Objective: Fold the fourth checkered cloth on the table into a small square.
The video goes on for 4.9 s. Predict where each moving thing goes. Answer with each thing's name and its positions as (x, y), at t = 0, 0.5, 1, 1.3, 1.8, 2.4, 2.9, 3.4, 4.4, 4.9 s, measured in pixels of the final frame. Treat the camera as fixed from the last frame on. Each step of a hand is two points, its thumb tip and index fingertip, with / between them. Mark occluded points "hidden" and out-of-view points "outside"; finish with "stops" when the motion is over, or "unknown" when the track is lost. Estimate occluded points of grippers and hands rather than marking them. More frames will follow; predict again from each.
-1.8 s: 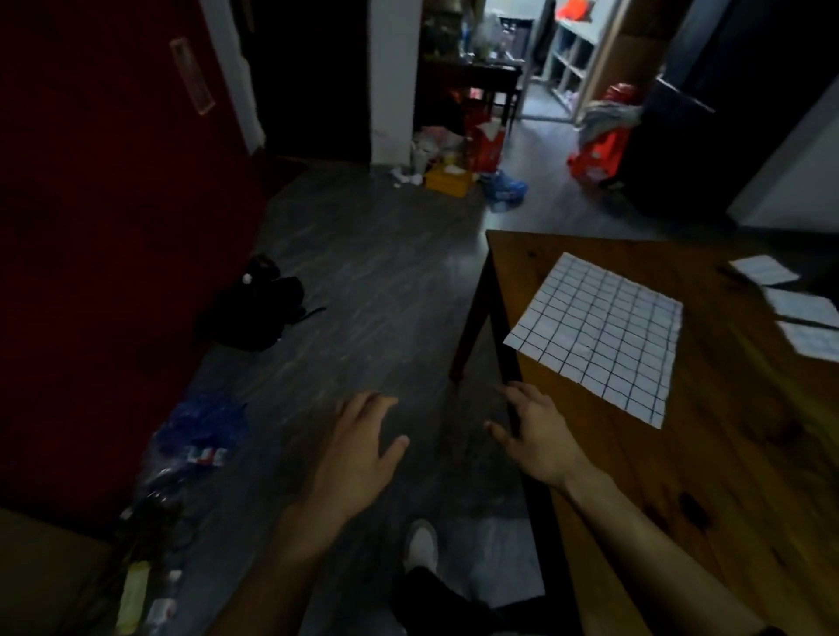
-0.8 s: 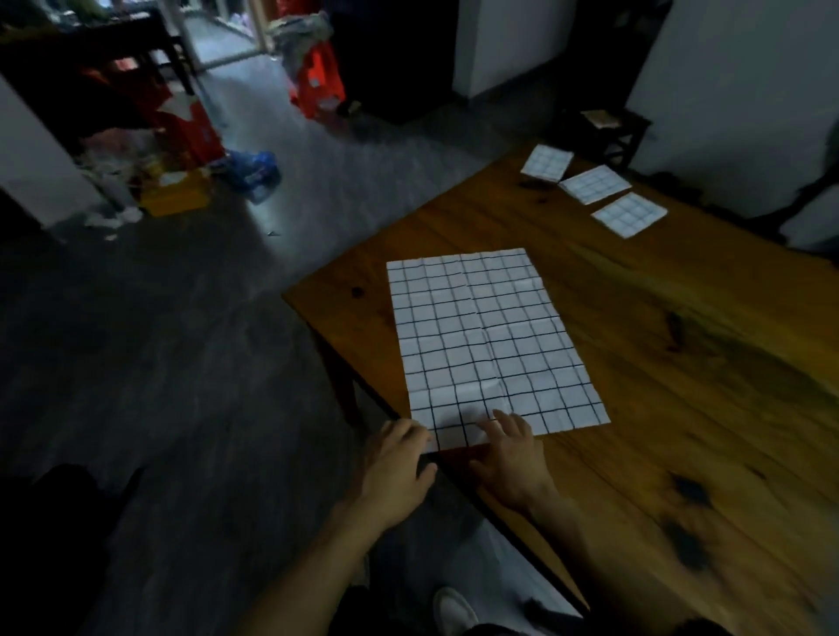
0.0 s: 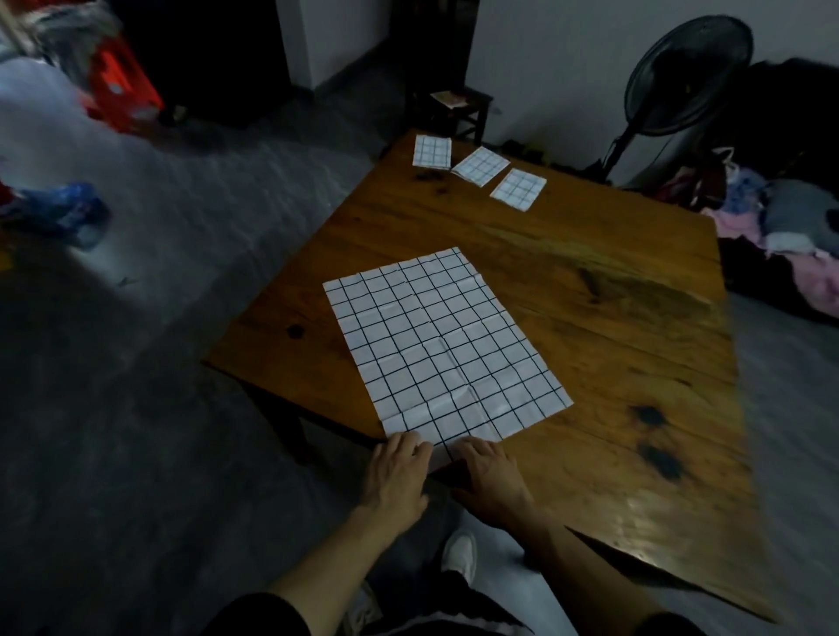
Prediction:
white checkered cloth: (443, 349) (431, 349) (408, 335) (406, 331) (406, 335) (402, 347) (399, 348) (408, 346) stops
left hand: (429, 493)/(431, 445) (390, 450)/(391, 447) (334, 395)/(335, 393) (325, 381)/(324, 379) (337, 284)/(335, 282) (350, 266)/(351, 245) (352, 294)/(355, 280) (381, 356)/(392, 340) (325, 371)/(335, 345) (334, 352)/(343, 333)
right hand: (449, 486)/(452, 441) (454, 463)/(452, 417) (482, 400)/(474, 402) (477, 377)/(472, 378) (471, 292)/(466, 292) (452, 284)/(451, 271) (421, 323)/(425, 307) (403, 368)/(421, 338) (472, 377)/(477, 357) (439, 375)/(444, 354)

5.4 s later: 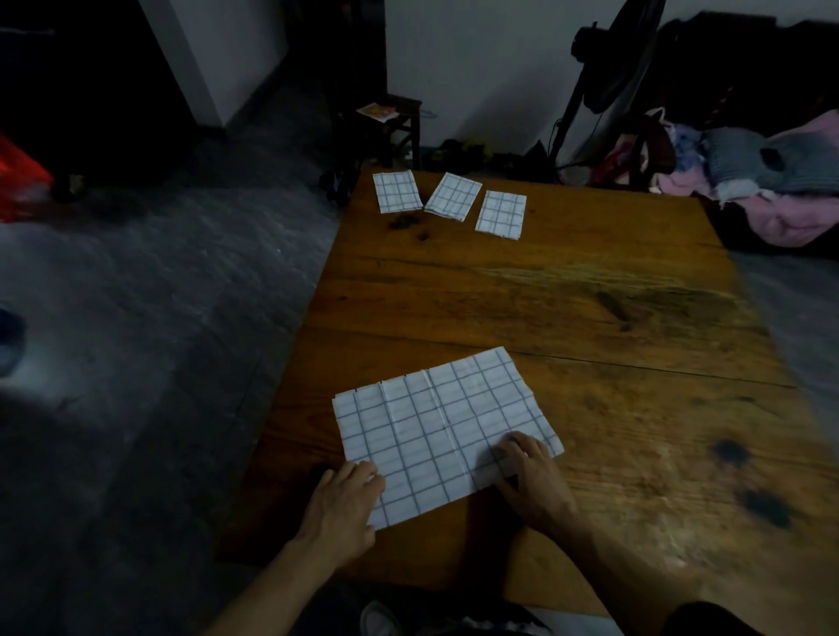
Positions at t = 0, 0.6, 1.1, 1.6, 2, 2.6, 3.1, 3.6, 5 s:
white checkered cloth: (443, 434) (453, 414) (470, 414) (512, 465) (597, 517) (552, 512) (496, 419) (494, 439) (489, 443)
left hand: (377, 520)/(387, 482) (419, 476)/(416, 472) (415, 469)/(415, 439) (439, 459)/(436, 458) (481, 501)/(486, 510) (459, 416)/(458, 418) (441, 345)/(441, 345) (455, 448)/(457, 433) (463, 431)/(462, 384)
right hand: (493, 477)/(496, 441) (450, 497)/(443, 441) (482, 455)/(469, 439) (573, 476)/(569, 480) (674, 503)/(672, 512) (625, 422)/(622, 424) (566, 368)/(564, 365) (559, 435)/(544, 420) (509, 431)/(505, 387)

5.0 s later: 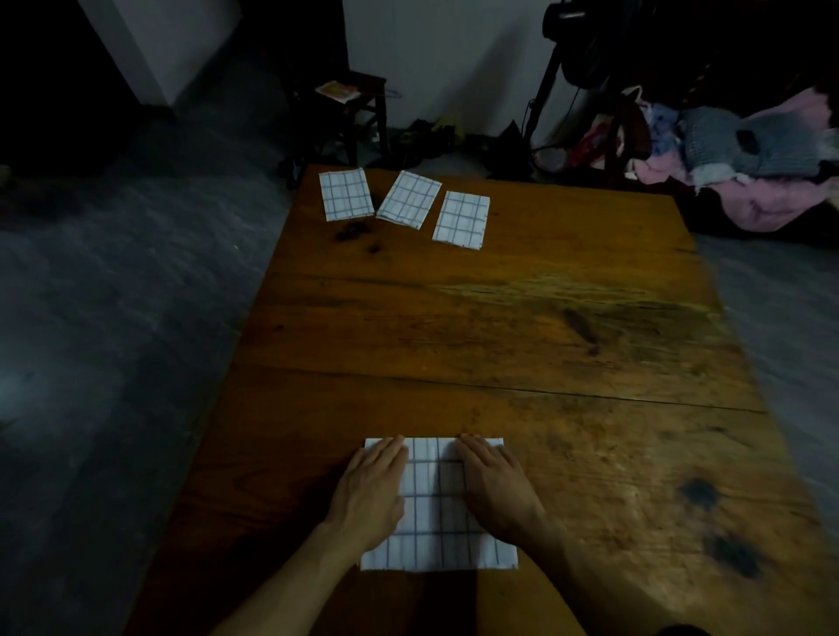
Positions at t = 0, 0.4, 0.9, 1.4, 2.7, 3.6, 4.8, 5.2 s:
left hand: (409, 490)/(408, 434) (385, 488)/(376, 433) (430, 538)/(434, 484) (419, 489)/(420, 457) (436, 439)/(436, 441) (369, 463)/(378, 456) (420, 514)/(411, 461) (415, 493)/(419, 450)
right hand: (461, 486)/(458, 434) (492, 487)/(494, 437) (460, 540)/(455, 476) (495, 504)/(488, 463) (484, 461)/(483, 446) (490, 467)/(482, 462) (466, 528)/(466, 470) (466, 498)/(461, 459)

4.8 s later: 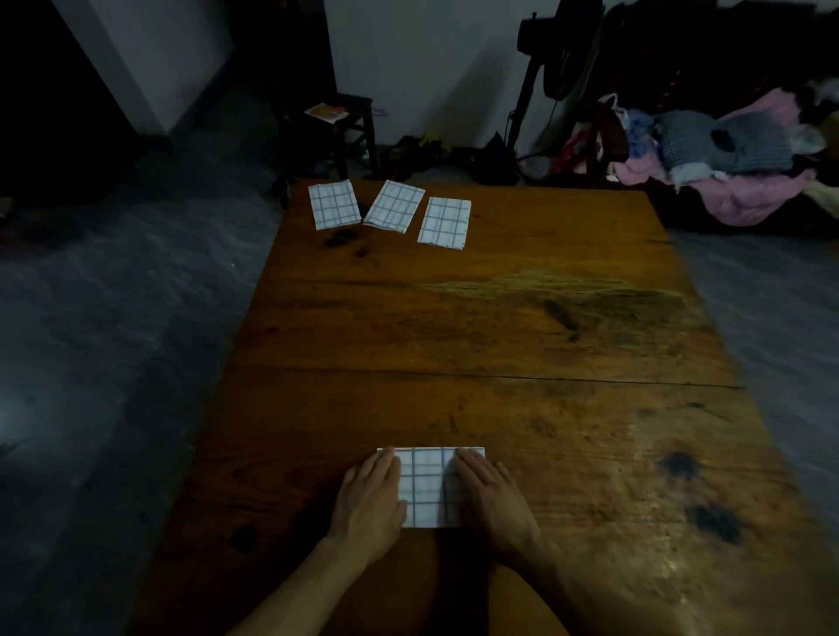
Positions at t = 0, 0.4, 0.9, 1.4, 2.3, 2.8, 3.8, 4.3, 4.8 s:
white checkered cloth: (430, 486) (431, 486) (432, 487) (435, 488) (465, 436) (497, 576) outside outside outside
left hand: (410, 493)/(400, 445) (405, 475)/(408, 435) (395, 472)/(403, 430) (405, 447)/(406, 447) (431, 415)/(430, 412) (485, 547)/(491, 546) outside outside outside
right hand: (456, 507)/(454, 452) (453, 477)/(448, 442) (468, 463)/(456, 435) (468, 454)/(459, 447) (510, 432)/(502, 429) (502, 561)/(499, 548) outside outside outside

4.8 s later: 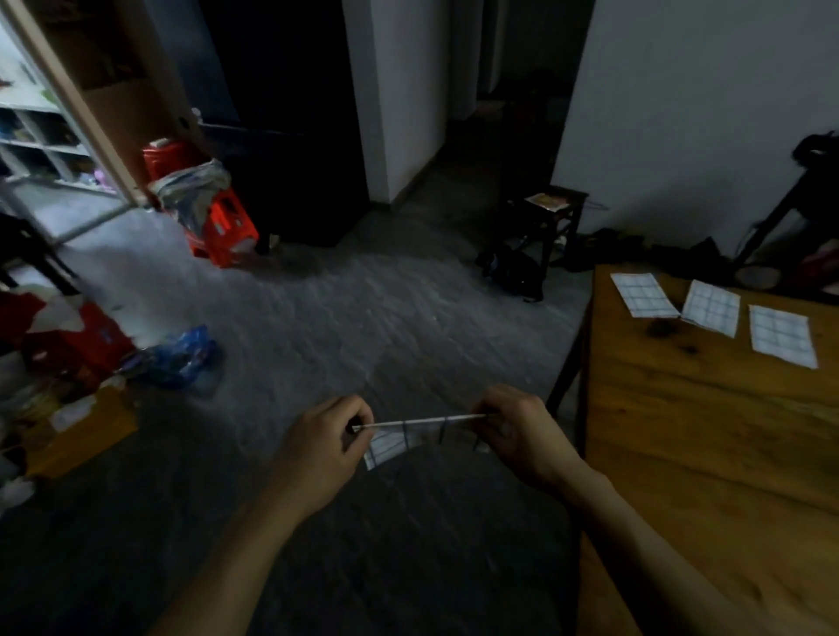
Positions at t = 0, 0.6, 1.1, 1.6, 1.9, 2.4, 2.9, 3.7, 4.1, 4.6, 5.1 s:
white checkered cloth: (419, 437) (436, 273) (469, 208) (520, 165) (540, 145) (565, 131) (628, 124) (765, 138) (799, 159) outside outside
left hand: (370, 431)/(367, 431) (408, 266)/(403, 261) (446, 205)/(444, 198) (501, 160)/(500, 155) (523, 138)/(523, 134) (553, 122)/(552, 118) (616, 114)/(616, 109) (770, 123)/(771, 119) (815, 145)/(816, 139) outside outside
right hand: (472, 427)/(474, 424) (477, 280)/(472, 275) (500, 213)/(497, 209) (547, 173)/(545, 167) (564, 152)/(562, 146) (584, 136)/(583, 132) (647, 135)/(646, 131) (769, 151)/(770, 143) (795, 175)/(797, 168) outside outside

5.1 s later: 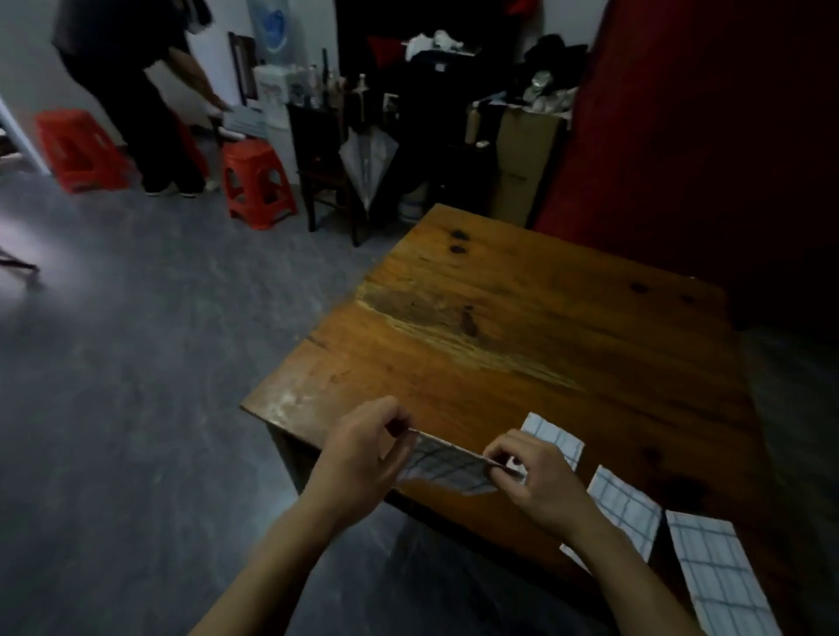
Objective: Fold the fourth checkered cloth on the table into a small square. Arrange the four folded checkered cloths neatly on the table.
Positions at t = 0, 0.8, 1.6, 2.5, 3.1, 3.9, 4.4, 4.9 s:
white checkered cloth: (448, 464) (473, 407) (470, 416) (461, 422) (459, 423) (454, 416) stops
white checkered cloth: (554, 441) (554, 441) (554, 441) (554, 441) (554, 441) (554, 441) (545, 461) (539, 452)
left hand: (413, 434)/(412, 436) (438, 384)/(433, 379) (456, 374)/(455, 370) (435, 424)/(453, 399) (434, 428)/(454, 401) (495, 446)/(519, 413) (524, 477)/(542, 442) (515, 478)/(534, 446)
right hand: (486, 470)/(483, 469) (497, 386)/(494, 386) (501, 403)/(502, 399) (473, 423)/(489, 407) (465, 434)/(485, 410) (549, 480)/(572, 459) (551, 507)/(565, 464) (548, 494)/(560, 452)

